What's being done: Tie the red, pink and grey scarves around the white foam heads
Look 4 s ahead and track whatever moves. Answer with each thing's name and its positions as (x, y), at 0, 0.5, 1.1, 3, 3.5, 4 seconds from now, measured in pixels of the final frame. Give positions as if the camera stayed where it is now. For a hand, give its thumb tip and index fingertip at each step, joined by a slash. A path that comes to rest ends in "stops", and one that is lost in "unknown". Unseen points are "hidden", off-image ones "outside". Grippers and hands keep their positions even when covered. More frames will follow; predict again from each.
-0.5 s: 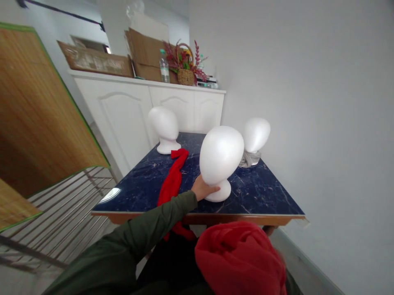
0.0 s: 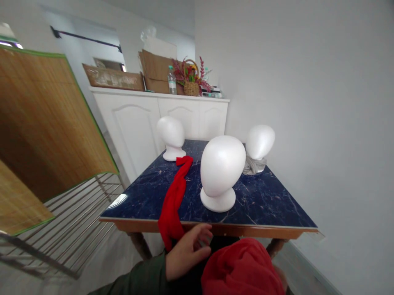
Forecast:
pink scarf: hidden (211, 250) (200, 235) (219, 208) (208, 212) (211, 208)
left hand: (209, 251)/(211, 227) (181, 210)/(190, 209) (174, 211)/(184, 197) (205, 209)/(212, 204) (209, 204)/(216, 196) (213, 201)/(218, 197)

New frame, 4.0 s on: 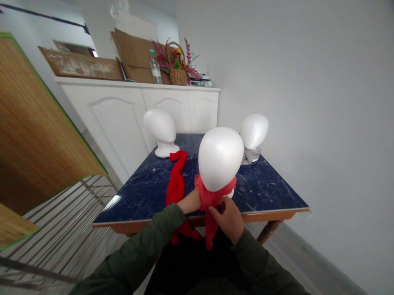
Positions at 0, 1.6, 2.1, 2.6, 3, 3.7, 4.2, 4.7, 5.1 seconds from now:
white foam head: (220, 161) (260, 146) (268, 148) (271, 148) stops
pink scarf: (211, 201) (249, 173) (258, 171) stops
red scarf: (175, 184) (175, 184) (175, 196) (181, 193) (187, 189) (199, 187) (198, 180) (204, 180) (204, 176)
left hand: (213, 194)/(218, 190) (228, 182)/(230, 172) (181, 173)/(178, 170) unknown
right hand: (211, 208)/(217, 207) (262, 179)/(260, 180) (268, 177)/(273, 176) (262, 180)/(280, 174) (205, 172)/(198, 181) (200, 173)/(194, 178) (196, 176)/(194, 179) (208, 166)/(205, 169) (207, 163)/(204, 170)

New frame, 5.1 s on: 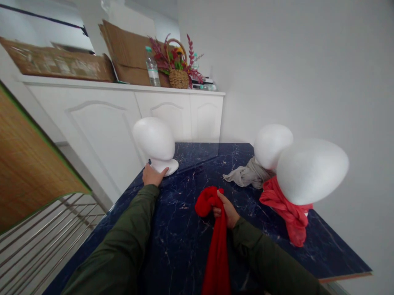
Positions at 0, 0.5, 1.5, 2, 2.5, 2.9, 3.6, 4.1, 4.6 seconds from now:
white foam head: (155, 143) (157, 143) (198, 202) (195, 227) (195, 227) (195, 227) (195, 227) (198, 180) (201, 187)
red scarf: (215, 221) (214, 219) outside hidden outside hidden (213, 213) (221, 203) (216, 263)
left hand: (168, 169)/(149, 163) (169, 166)/(157, 161) (202, 246)/(192, 217) unknown

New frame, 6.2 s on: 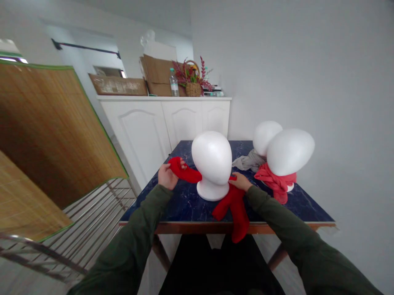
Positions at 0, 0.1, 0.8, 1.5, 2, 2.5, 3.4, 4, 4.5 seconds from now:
white foam head: (212, 162) (212, 162) (212, 162) (212, 162) (225, 164) (312, 181) (307, 176) stops
red scarf: (233, 199) (233, 200) (215, 209) (209, 200) (223, 204) (291, 222) (288, 214) stops
left hand: (172, 164)/(181, 161) (176, 176)/(186, 173) unknown
right hand: (229, 181)/(230, 176) (231, 187)/(233, 179) (221, 196)/(216, 198) (239, 196)/(237, 185) (245, 196)/(241, 188) unknown

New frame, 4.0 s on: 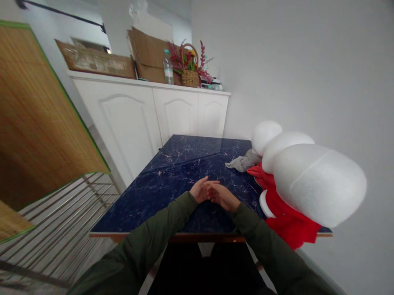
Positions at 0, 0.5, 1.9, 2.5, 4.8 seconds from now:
white foam head: (315, 185) (315, 185) (315, 185) (315, 185) (217, 149)
red scarf: (291, 223) (291, 223) (291, 223) (291, 223) (215, 184)
right hand: (211, 185)/(210, 193) (203, 175)/(196, 182) (203, 175)/(197, 182) (202, 175)/(196, 183) (226, 173)/(225, 170)

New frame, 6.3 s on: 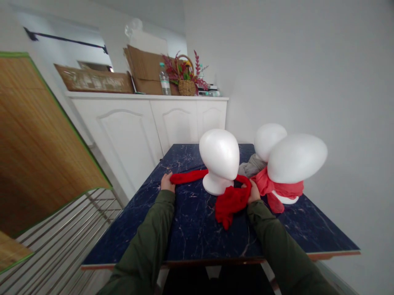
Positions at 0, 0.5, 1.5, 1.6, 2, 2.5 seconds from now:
white foam head: (219, 159) (220, 159) (158, 150) (161, 149) (158, 149) (157, 150)
red scarf: (231, 201) (226, 210) (219, 217) stops
left hand: (172, 173)/(170, 170) (222, 190)/(211, 173) (169, 170)/(156, 164) (169, 170)/(155, 163) (169, 170)/(152, 164) (193, 180)/(179, 170)
right hand: (248, 176)/(247, 184) (231, 200)/(229, 197) (231, 201)/(218, 210) (228, 206)/(218, 208) (221, 210)/(221, 211) (268, 200)/(269, 197)

